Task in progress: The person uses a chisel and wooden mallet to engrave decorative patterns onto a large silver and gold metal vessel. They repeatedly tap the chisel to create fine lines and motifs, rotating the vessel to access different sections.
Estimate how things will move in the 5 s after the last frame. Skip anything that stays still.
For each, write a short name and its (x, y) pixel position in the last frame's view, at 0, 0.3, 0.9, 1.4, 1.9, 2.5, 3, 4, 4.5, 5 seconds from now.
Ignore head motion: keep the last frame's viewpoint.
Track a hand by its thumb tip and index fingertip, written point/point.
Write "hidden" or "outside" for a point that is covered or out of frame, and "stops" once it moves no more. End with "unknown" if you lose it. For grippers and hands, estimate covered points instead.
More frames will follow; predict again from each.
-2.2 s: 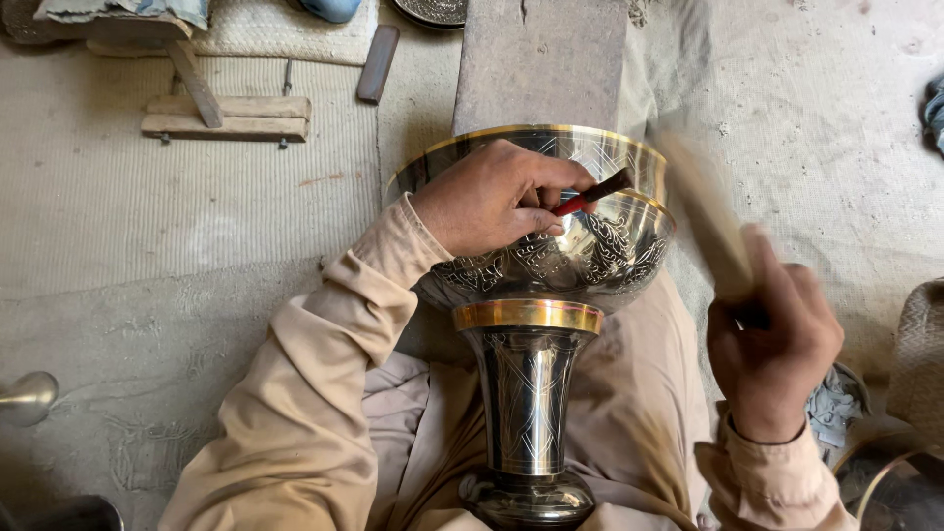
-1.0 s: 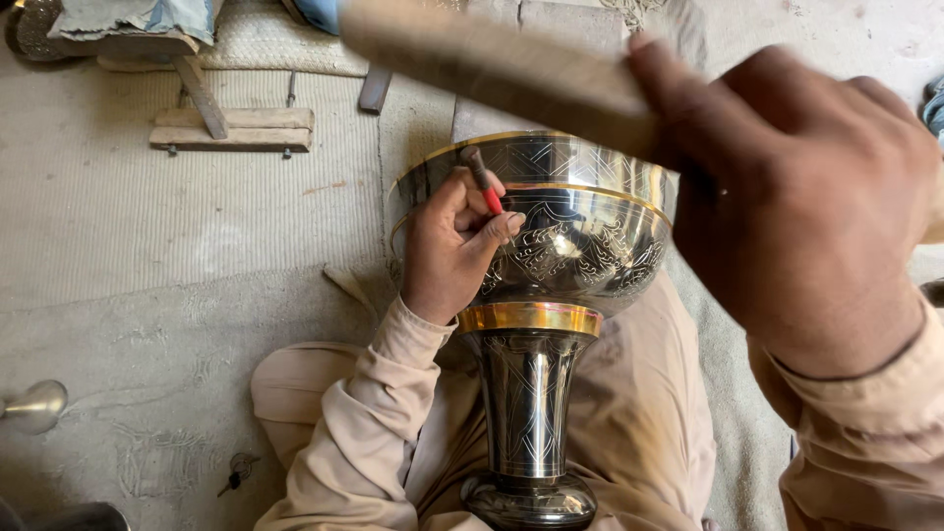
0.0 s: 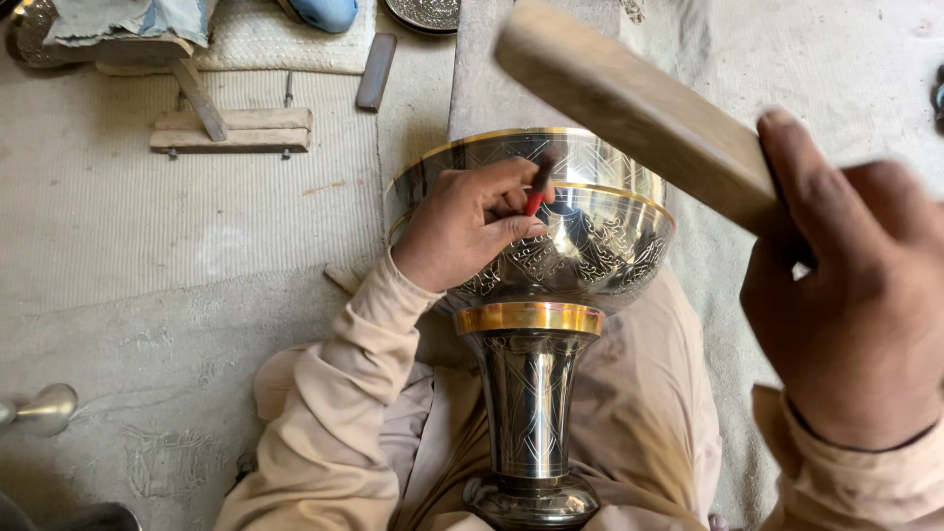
large engraved silver and gold vessel: (528, 305) (528, 305) (528, 305) (528, 305) (528, 305) (528, 305) (528, 305) (488, 305) (475, 308) (465, 313)
small chisel with red grip: (538, 189) (582, 226) (584, 188) (590, 200) (586, 203) (572, 198) (447, 350) (390, 370) (311, 422) (278, 434)
wooden mallet stick: (679, 140) (698, 252) (700, 260) (708, 237) (698, 245) (699, 241) (705, 316) hidden hidden hidden
left hand: (548, 228)/(551, 189) (558, 252)/(596, 218) (561, 230)/(598, 188) (561, 240)/(599, 198) (561, 242)/(595, 195) (555, 233)/(585, 184) (451, 363)/(463, 372) (382, 378)/(412, 375) (321, 405)/(343, 399) (279, 418)/(300, 414)
right hand: (795, 222)/(763, 147) (758, 323)/(763, 269) (690, 327)/(740, 274) (752, 308)/(759, 256) (730, 317)/(746, 257) (743, 304)/(756, 261) (709, 345)/(731, 335) (670, 245)/(642, 272) (660, 270)/(629, 293) (638, 221)/(622, 265)

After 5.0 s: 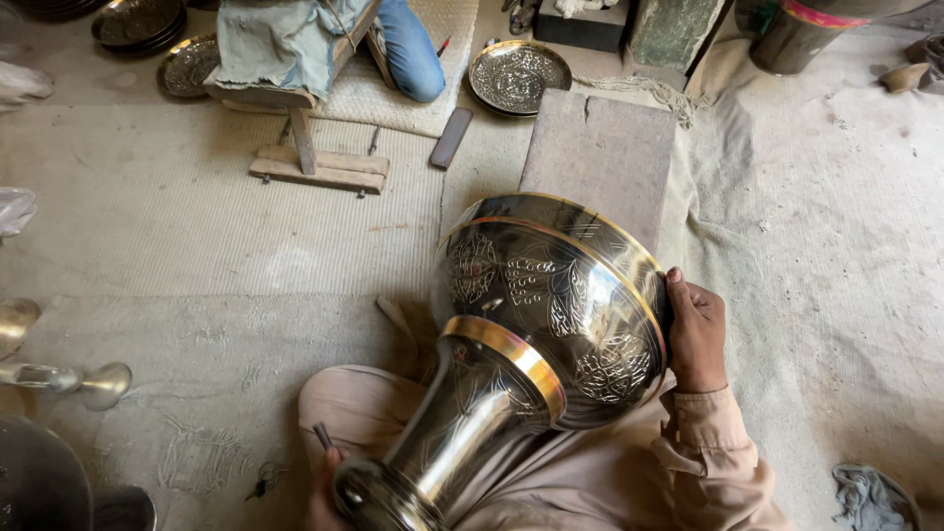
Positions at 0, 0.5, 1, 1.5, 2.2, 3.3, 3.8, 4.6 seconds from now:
large engraved silver and gold vessel: (513, 342) (449, 310) (425, 292) (450, 271) stops
small chisel with red grip: (325, 440) (240, 213) (245, 179) (250, 257) (610, 260) (614, 295) (598, 260) (571, 264)
wooden mallet stick: hidden hidden hidden hidden (723, 386) (685, 336) (678, 286) (707, 267)
left hand: (328, 424)/(346, 424) (250, 231)/(263, 248) (248, 191)/(260, 207) (284, 238)/(270, 222) (602, 286)/(621, 251) (588, 308)/(616, 296) (590, 288)/(600, 256) (584, 286)/(573, 268)
right hand: (676, 275)/(661, 314) (595, 360)/(556, 357) (539, 383)/(506, 374) (638, 387)/(635, 373) (733, 435)/(737, 426) (660, 399)/(693, 350) (703, 350)/(713, 284) (731, 302)/(714, 239)

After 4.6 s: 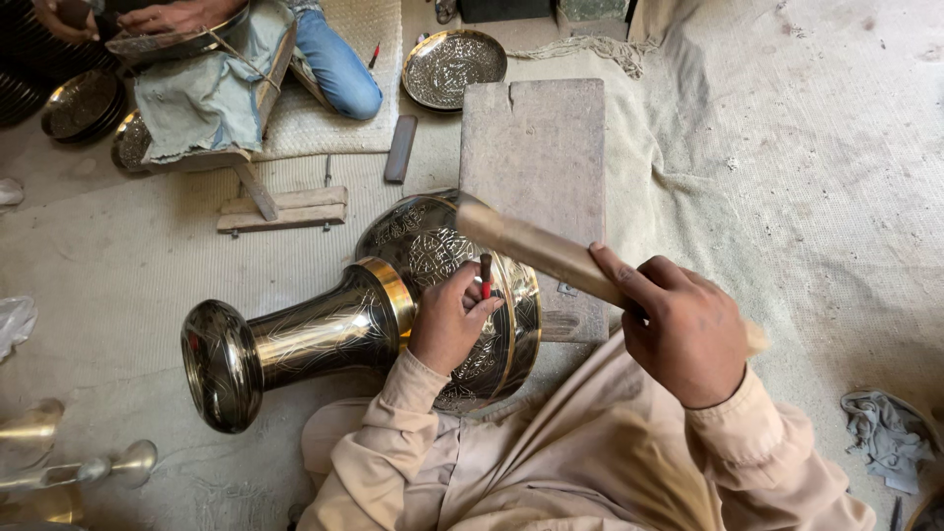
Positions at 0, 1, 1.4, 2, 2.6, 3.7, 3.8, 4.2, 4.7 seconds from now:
small chisel with red grip: (485, 279) (471, 293) (513, 260) (554, 293) (554, 299) (501, 258) stops
wooden mallet stick: (597, 273) (570, 277) (625, 263) (625, 333) (616, 333) (611, 263) (603, 247) (608, 240) (615, 239)
left hand: (502, 298)/(488, 283) (490, 294)/(472, 285) (517, 289)/(518, 255) (529, 315)/(561, 301) (525, 315)/(557, 310) (510, 286)/(504, 265) stops
right hand: (630, 305)/(596, 244) (612, 299)/(552, 249) (660, 295)/(632, 234) (614, 401)/(648, 346) (607, 403)/(643, 351) (642, 298)/(618, 238) (644, 293)/(612, 235) (641, 295)/(628, 221) (654, 294)/(629, 230)

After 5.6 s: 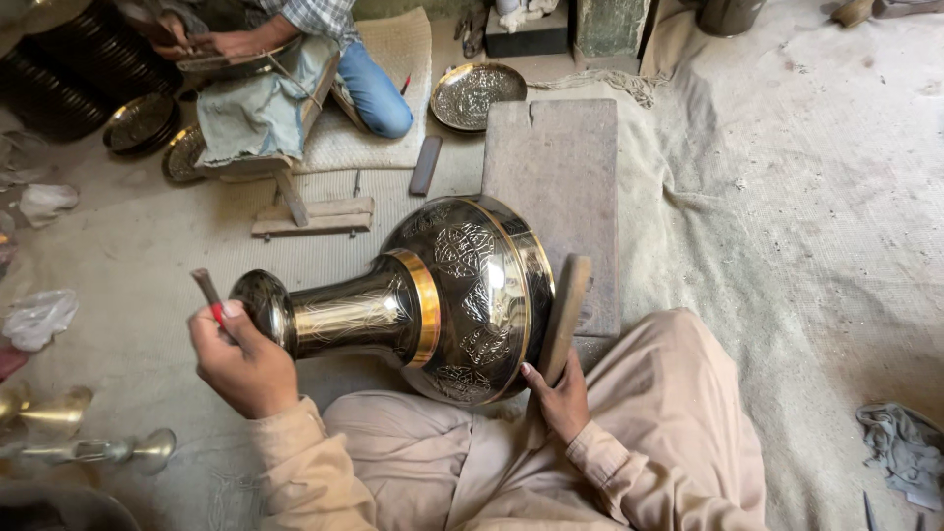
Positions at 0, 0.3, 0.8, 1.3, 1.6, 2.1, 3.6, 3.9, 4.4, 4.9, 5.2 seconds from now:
large engraved silver and gold vessel: (420, 305) (409, 331) (412, 335) (426, 311) stops
small chisel with red grip: (211, 296) (178, 325) (201, 394) (495, 323) (500, 319) (504, 327) (571, 312) (578, 317) (579, 331) stops
wooden mallet stick: (558, 339) (542, 382) (562, 369) (664, 293) (621, 339) (654, 327) (633, 358) (610, 374) (650, 364) (635, 359) (653, 356)
left hand: (229, 308)/(235, 313) (203, 327)/(212, 336) (226, 393)/(223, 380) (511, 334)/(503, 318) (520, 329)/(504, 314) (518, 327)/(502, 316) (557, 336)/(577, 303) (555, 339)/(590, 309) (551, 345)/(583, 329) (551, 338)/(577, 317) (551, 340)/(578, 321)
right hand: (526, 369)/(545, 348) (512, 412)/(525, 386) (534, 399)/(544, 384) (645, 374)/(669, 311) (651, 377)/(632, 314) (664, 346)/(621, 301) (641, 430)/(655, 360) (607, 444)/(631, 376) (625, 440)/(658, 380) (631, 433)/(662, 371) (627, 426)/(659, 368)

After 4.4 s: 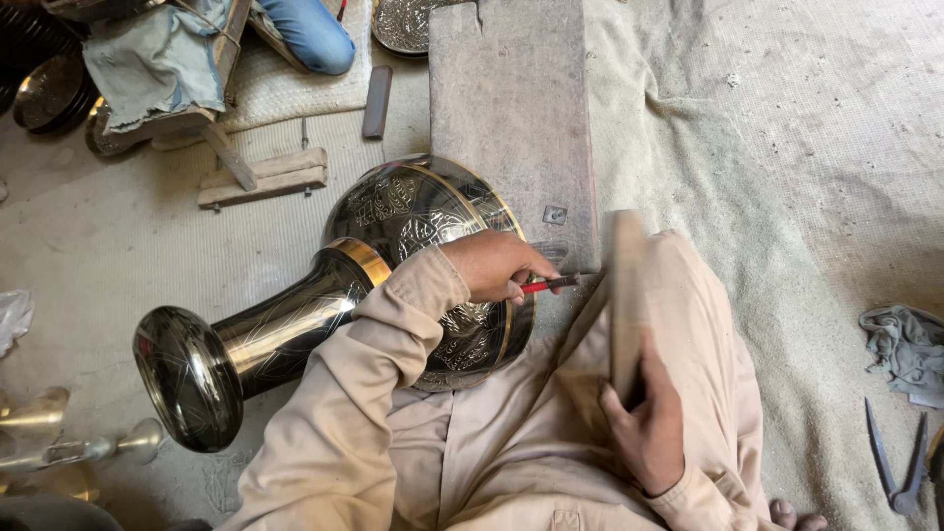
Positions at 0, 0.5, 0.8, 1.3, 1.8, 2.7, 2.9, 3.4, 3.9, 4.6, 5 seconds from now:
small chisel with red grip: (547, 285) (540, 278) (539, 285) (504, 253) (488, 258) (501, 252) (501, 249) (500, 246) (491, 260) (458, 279) (463, 277)
wooden mallet stick: (627, 313) (609, 310) (629, 305) (609, 245) (605, 275) (628, 239) (627, 278) (629, 269) (601, 303) (600, 273) (614, 281)
left hand: (517, 304)/(552, 282) (516, 297)/(543, 270) (517, 299)/(544, 276) (500, 285)/(504, 245) (495, 286)/(488, 259) (501, 281)/(501, 239) (499, 276)/(503, 233) (498, 277)/(499, 237) (500, 283)/(491, 250) (480, 284)/(464, 277) (484, 283)/(466, 272)
right hand: (603, 395)/(636, 330) (608, 389)/(639, 321) (604, 381)/(636, 317) (640, 322)/(629, 250) (635, 311)/(612, 237) (651, 305)/(656, 234) (651, 320)/(633, 247) (655, 312)/(637, 244) (638, 355)/(616, 286) (636, 305)/(601, 248) (634, 300)/(586, 252)

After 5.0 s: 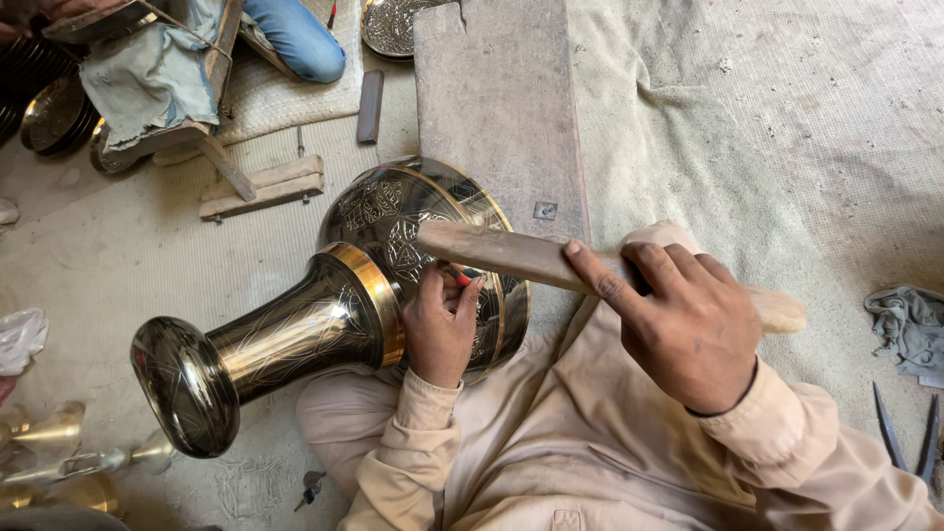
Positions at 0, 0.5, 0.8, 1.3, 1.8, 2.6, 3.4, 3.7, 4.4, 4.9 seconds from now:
small chisel with red grip: (459, 276) (472, 265) (488, 254) (512, 259) (527, 255) (520, 254) (461, 296) (450, 277) (462, 256) (480, 255)
wooden mallet stick: (602, 273) (597, 263) (619, 257) (637, 260) (638, 277) (618, 281) (605, 304) (638, 274) (593, 249) (611, 250)
left hand: (480, 280)/(461, 270) (487, 283)/(471, 260) (500, 277)/(487, 253) (508, 282)/(514, 242) (518, 286)/(532, 251) (510, 284)/(522, 250) (476, 296)/(460, 291) (475, 283)/(458, 272) (481, 272)/(469, 255) (494, 277)/(482, 253)
right hand: (624, 291)/(572, 245) (633, 288)/(589, 229) (658, 296)/(617, 241) (658, 331)/(668, 264) (660, 355)/(658, 284) (660, 333)/(657, 272) (628, 328)/(568, 275) (653, 291)/(595, 235) (632, 278)/(582, 227) (644, 283)/(607, 231)

